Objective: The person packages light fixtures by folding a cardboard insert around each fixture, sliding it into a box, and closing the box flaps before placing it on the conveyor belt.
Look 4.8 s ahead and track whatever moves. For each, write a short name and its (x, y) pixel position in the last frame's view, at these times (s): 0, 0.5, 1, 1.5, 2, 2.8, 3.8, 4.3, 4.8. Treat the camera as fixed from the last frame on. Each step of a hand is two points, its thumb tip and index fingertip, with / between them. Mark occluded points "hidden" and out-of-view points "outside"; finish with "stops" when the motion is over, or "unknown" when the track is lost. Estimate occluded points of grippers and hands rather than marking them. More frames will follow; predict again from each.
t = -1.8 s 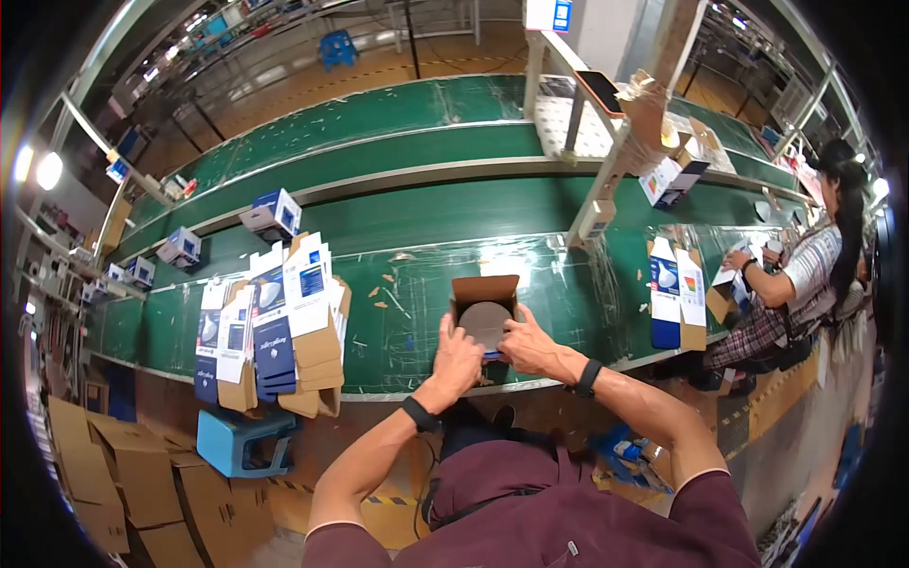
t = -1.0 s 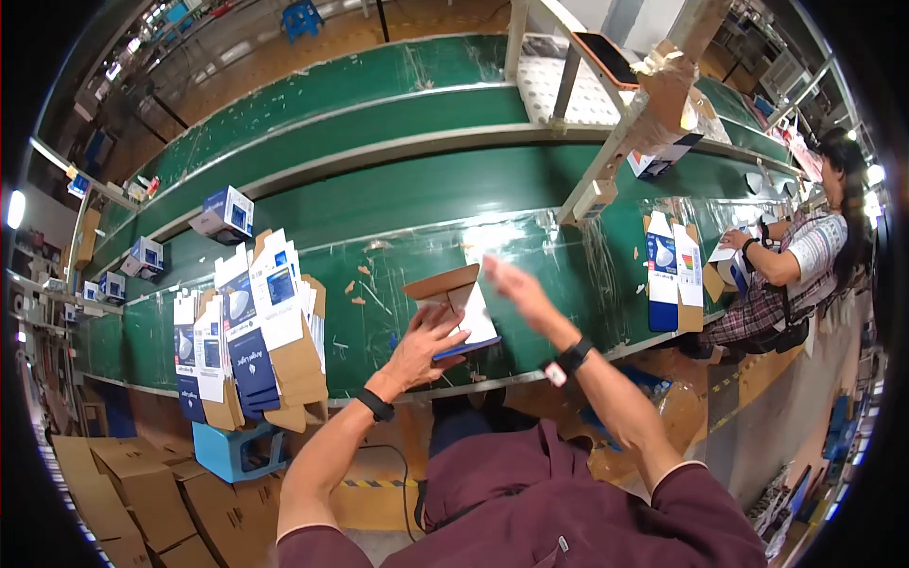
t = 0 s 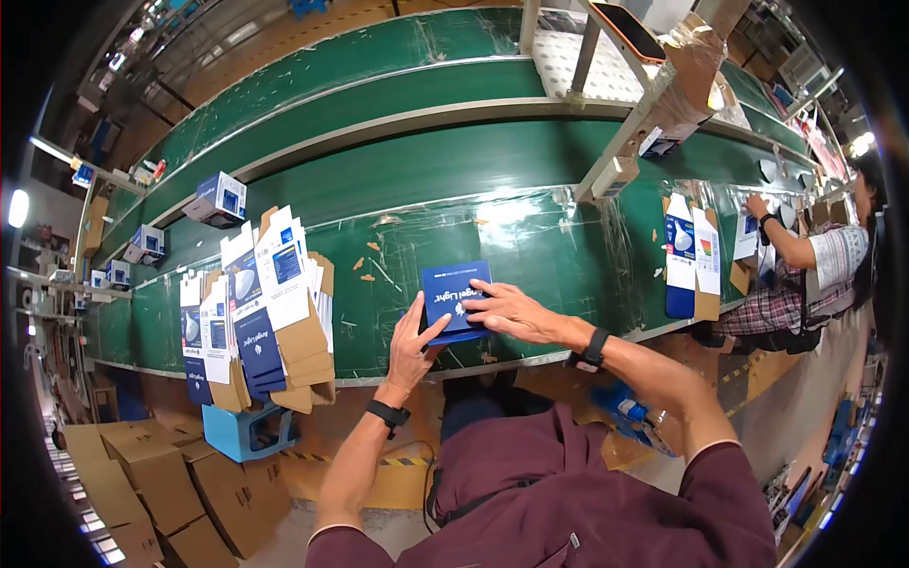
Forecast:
blue and white light bulb box: (457, 301) (458, 300) (456, 292) (459, 282) (373, 183) (242, 194) stops
blue and white light bulb box: (662, 139) (662, 139) (662, 139) (662, 139) (662, 139) (668, 191) (604, 321) (592, 308) (555, 285)
left hand: (451, 344)/(449, 315) (437, 340)/(444, 319) (434, 304)/(404, 289) (485, 274)/(443, 242) (390, 169)/(364, 141) (413, 150)/(392, 121) (594, 343)/(589, 342) (577, 332)/(569, 329) (547, 317)/(548, 320)
right hand: (485, 336)/(472, 323) (495, 345)/(480, 322) (476, 291)/(490, 267) (504, 279)/(480, 277) (666, 201)/(666, 196) (678, 230)/(681, 225) (601, 362)/(609, 344) (595, 347)/(598, 341) (573, 317)/(583, 295)

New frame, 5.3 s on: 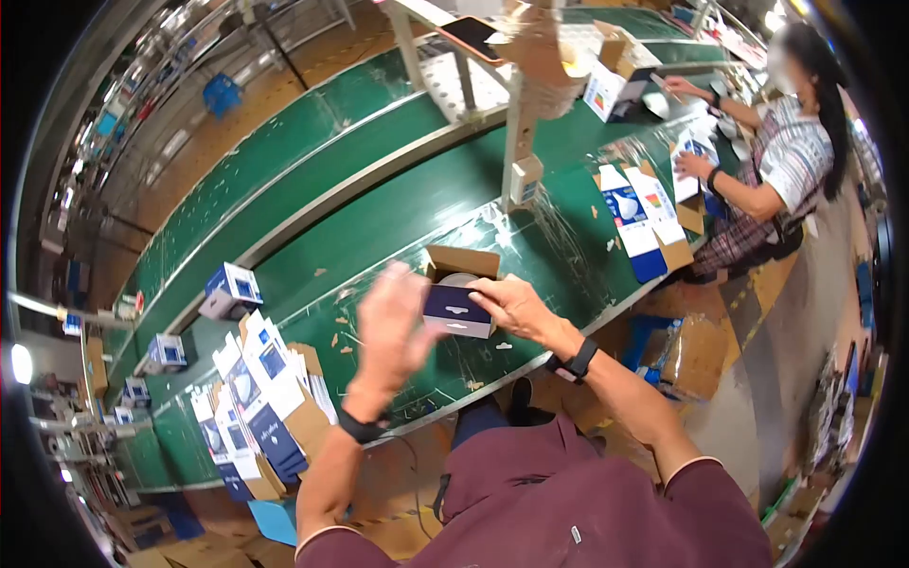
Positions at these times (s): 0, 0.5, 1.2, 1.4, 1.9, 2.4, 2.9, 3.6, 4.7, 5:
blue and white light bulb box: (460, 293) (480, 278) (480, 289) (484, 292) (471, 292) (472, 311) (469, 307) (469, 308) (419, 289) (314, 266)
left hand: (440, 329)/(421, 280) (476, 342)/(468, 335) (470, 359)/(460, 361) (483, 369)/(475, 363) (456, 358)/(449, 310) (454, 353)/(434, 318) (454, 361)/(444, 332) (440, 364)/(432, 344) (423, 286)/(386, 261) (323, 245)/(293, 223)
right hand: (473, 300)/(469, 291) (493, 352)/(478, 325) (505, 343)/(500, 338) (502, 314)/(497, 284) (478, 239)/(455, 252) (483, 326)/(446, 320) (462, 339)/(440, 321) (487, 353)/(468, 341) (448, 272)/(429, 281) (475, 317)/(466, 328)

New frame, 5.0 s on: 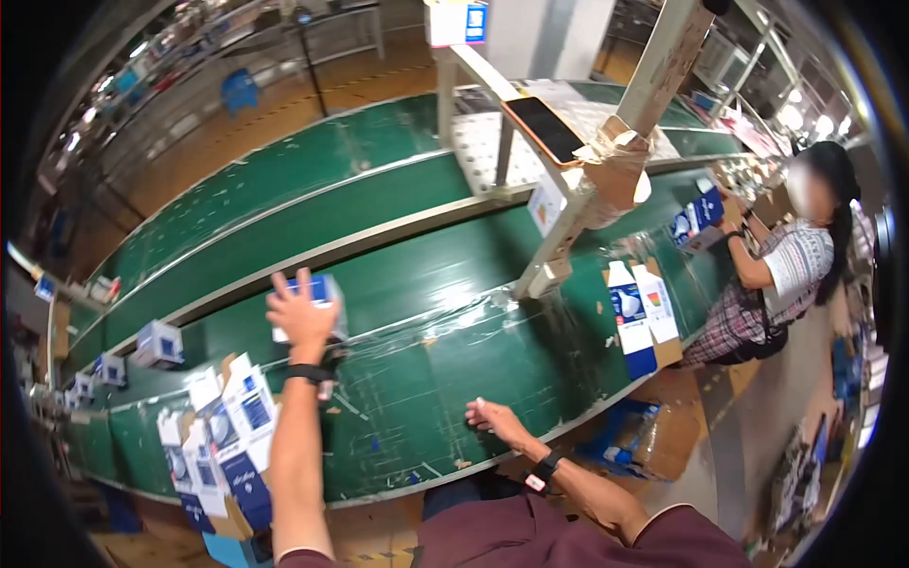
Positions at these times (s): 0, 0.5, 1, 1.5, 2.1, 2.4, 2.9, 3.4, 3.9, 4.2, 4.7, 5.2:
blue and white light bulb box: (310, 308) (273, 306) (228, 315) stops
blue and white light bulb box: (551, 203) (551, 203) (582, 215) (614, 296) (444, 389) (433, 405) (429, 396) (423, 393) (427, 388) (429, 397) stops
left hand: (332, 302)/(303, 271) (276, 280)/(245, 266) (431, 401)/(417, 370) (607, 346)/(601, 319) (462, 400)/(459, 409) (449, 409)/(446, 409) (435, 403)/(436, 401) (438, 442)/(418, 399) (428, 436)/(422, 424) (427, 440)/(420, 435) (419, 445)/(427, 439) (426, 452)/(441, 440)
right hand: (480, 401)/(467, 407) (590, 296)/(581, 304) (590, 190)/(590, 176) (645, 324)/(638, 316) (468, 412)/(479, 401) (456, 432)/(444, 404) (450, 413)/(450, 398) (437, 434)/(434, 393) (458, 422)/(456, 418) (460, 433)/(454, 425) (440, 394)/(452, 363) (448, 377)/(454, 367)

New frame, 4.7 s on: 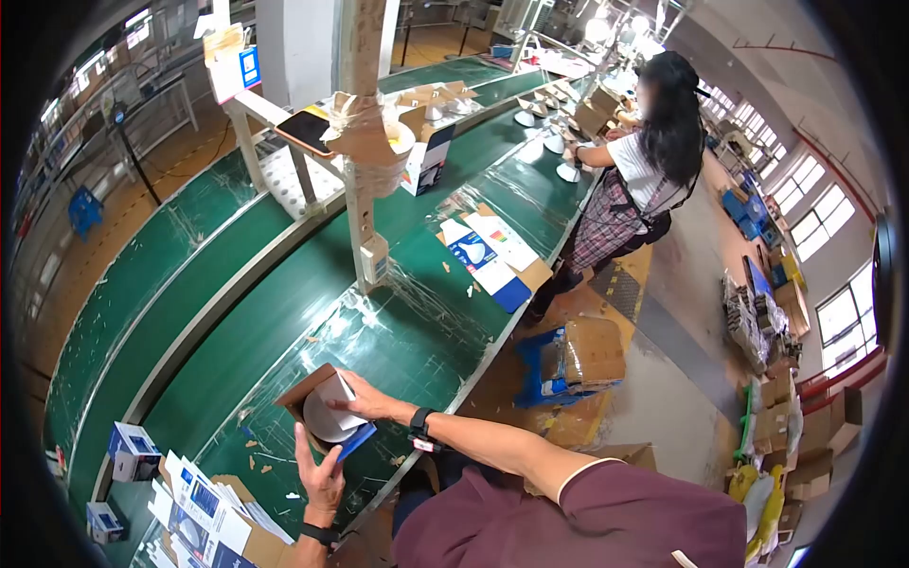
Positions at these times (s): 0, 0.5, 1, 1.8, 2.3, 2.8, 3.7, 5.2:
blue and white light bulb box: (331, 412) (332, 418) (339, 432) (342, 431) (309, 412) (292, 372) (176, 380) (121, 471)
blue and white light bulb box: (426, 155) (426, 155) (426, 155) (426, 155) (426, 155) (409, 193) (372, 285) (301, 515)
left hand: (339, 459)/(339, 449) (349, 463)/(351, 444) (355, 461)/(345, 426) (327, 468)/(332, 450) (322, 421)/(288, 407) (316, 389)/(265, 367) (177, 378)/(147, 373) (357, 419)/(352, 418)
right hand: (327, 403)/(327, 373) (327, 386)/(332, 377) (340, 448)/(320, 419) (373, 445)/(363, 436) (331, 412)/(335, 385) (414, 255)/(417, 246) (428, 337)/(417, 333) (356, 446)/(349, 441)

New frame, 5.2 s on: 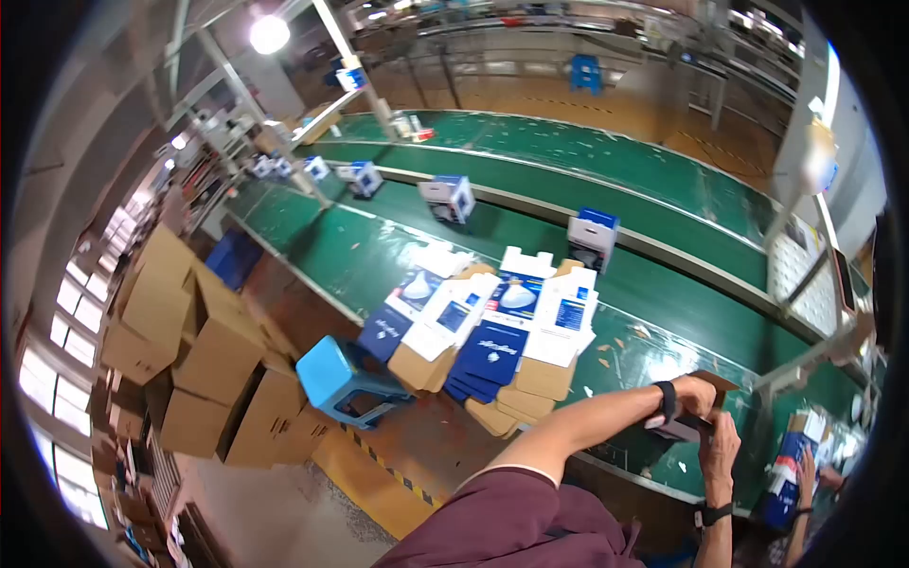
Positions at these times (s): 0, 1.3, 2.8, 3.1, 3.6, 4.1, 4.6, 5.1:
blue and white light bulb box: (695, 408) (693, 410) (661, 405) (652, 412) (652, 413) (646, 406) (638, 400) (648, 360)
left hand: (703, 420)/(697, 415) (693, 425)/(712, 391) (654, 438)/(675, 419) (642, 436)/(673, 409) (637, 429)/(667, 409) (624, 423)/(642, 410) (643, 395)/(633, 363) (672, 375)/(681, 333)
right hand: (703, 427)/(712, 420) (710, 401)/(709, 391) (671, 411)/(680, 390) (731, 391)/(711, 382) (660, 420)/(665, 393) (661, 433)/(655, 419) (654, 409)/(674, 402) (658, 405)/(659, 395)

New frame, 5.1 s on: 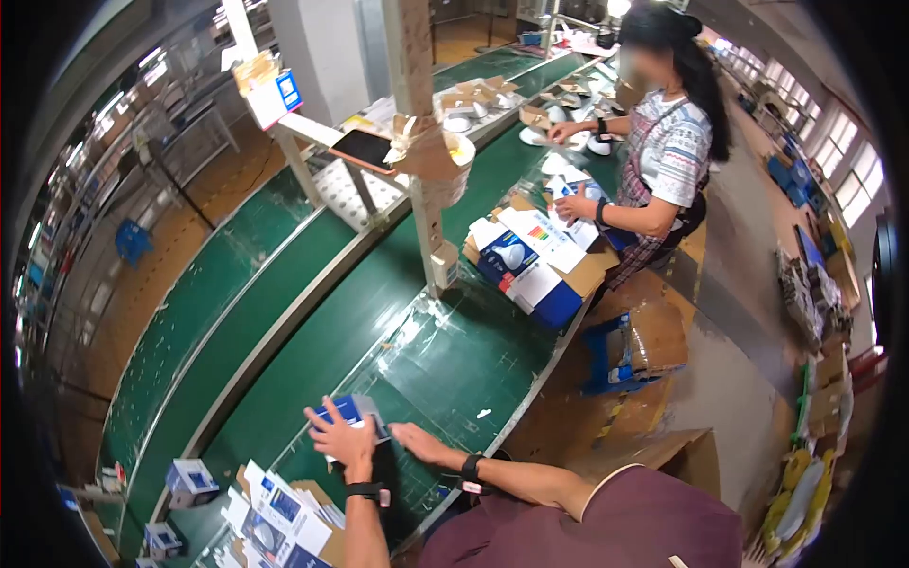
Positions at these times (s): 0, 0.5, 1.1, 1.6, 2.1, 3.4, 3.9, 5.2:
blue and white light bulb box: (348, 423) (254, 412) (229, 411) stops
pile of flat unfolded boxes: (277, 525) (277, 525) (277, 525) (277, 525) (301, 542) (318, 514) (289, 542) (289, 542)
left hand: (364, 420)/(323, 399) (246, 400)/(219, 394) (353, 537)/(329, 528) outside outside (281, 551)/(287, 537) (260, 567)/(255, 550) outside
right hand: (393, 435)/(387, 422) (429, 463)/(419, 439) (448, 470)/(444, 461) (430, 499)/(421, 483) (315, 525)/(316, 489) (371, 464)/(373, 448) (371, 472)/(387, 446) outside/(264, 562)

